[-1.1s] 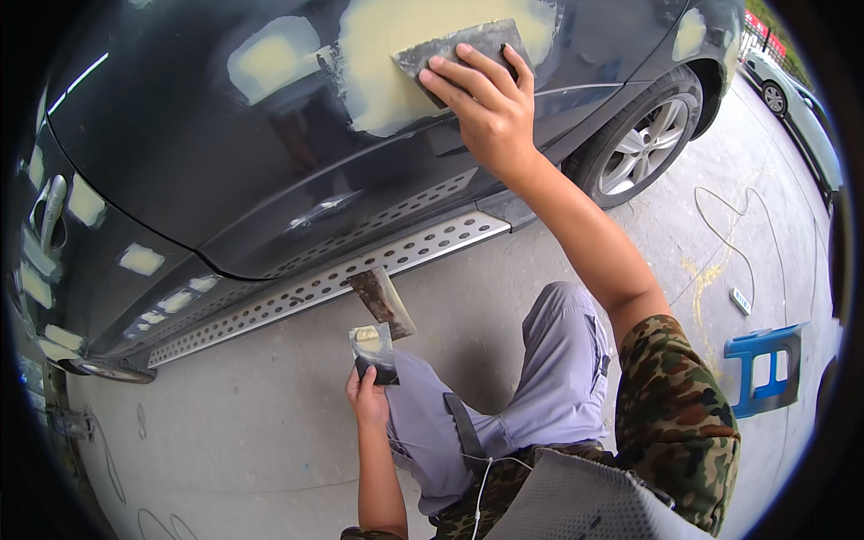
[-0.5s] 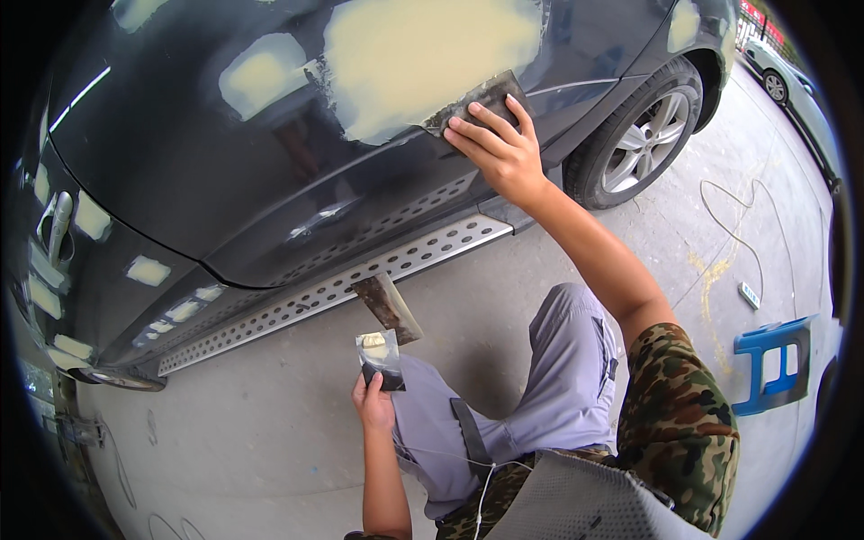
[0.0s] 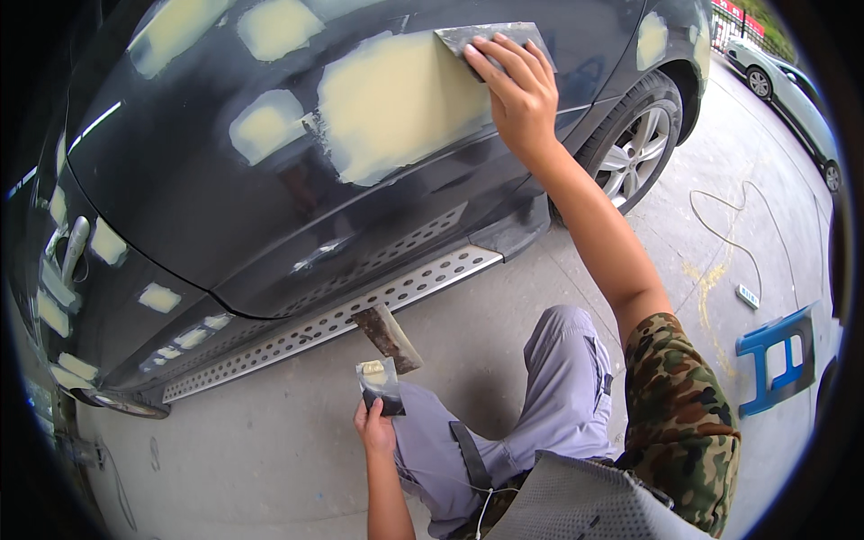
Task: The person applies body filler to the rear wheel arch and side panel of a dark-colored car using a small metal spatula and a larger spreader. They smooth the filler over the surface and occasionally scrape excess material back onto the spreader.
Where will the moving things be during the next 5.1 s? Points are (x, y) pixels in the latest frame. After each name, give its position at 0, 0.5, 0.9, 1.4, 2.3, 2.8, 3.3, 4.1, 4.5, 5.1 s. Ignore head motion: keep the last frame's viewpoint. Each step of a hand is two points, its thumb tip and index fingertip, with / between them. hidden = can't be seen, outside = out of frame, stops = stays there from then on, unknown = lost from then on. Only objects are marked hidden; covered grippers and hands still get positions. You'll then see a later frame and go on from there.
wide metal filler spreader: (494, 47) (517, 36) (485, 95) (491, 135) (520, 79) (498, 108) (502, 141) (459, 109) (475, 139) (479, 69)
right hand: (488, 79)/(467, 55) (530, 64)/(505, 41) (483, 123)/(462, 109) (486, 167)/(469, 154) (522, 102)/(502, 84) (505, 127)/(479, 111) (508, 162)/(487, 148) (460, 136)/(440, 124) (475, 171)/(456, 157) (491, 92)/(462, 72)

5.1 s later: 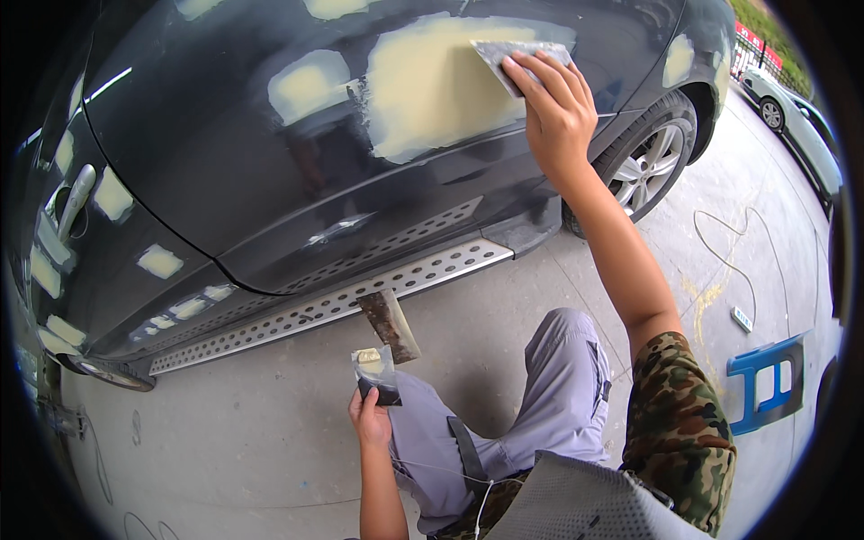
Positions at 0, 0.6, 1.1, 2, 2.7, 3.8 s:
wide metal filler spreader: (521, 63) (454, 102) (471, 149) (456, 177) (466, 291) (569, 192)
small metal spatula with filler: (377, 375) (375, 374) (377, 376) (383, 338) (410, 326) (515, 217)
left hand: (372, 390)/(373, 378) (372, 389)/(371, 377) (373, 390)/(372, 378) (371, 361)/(376, 336) (396, 344)/(397, 320) (505, 240)/(496, 205)
right hand: (529, 87)/(506, 64) (451, 129)/(431, 112) (470, 180)/(453, 165) (494, 178)/(470, 148) (470, 302)/(433, 290) (586, 230)/(586, 195)

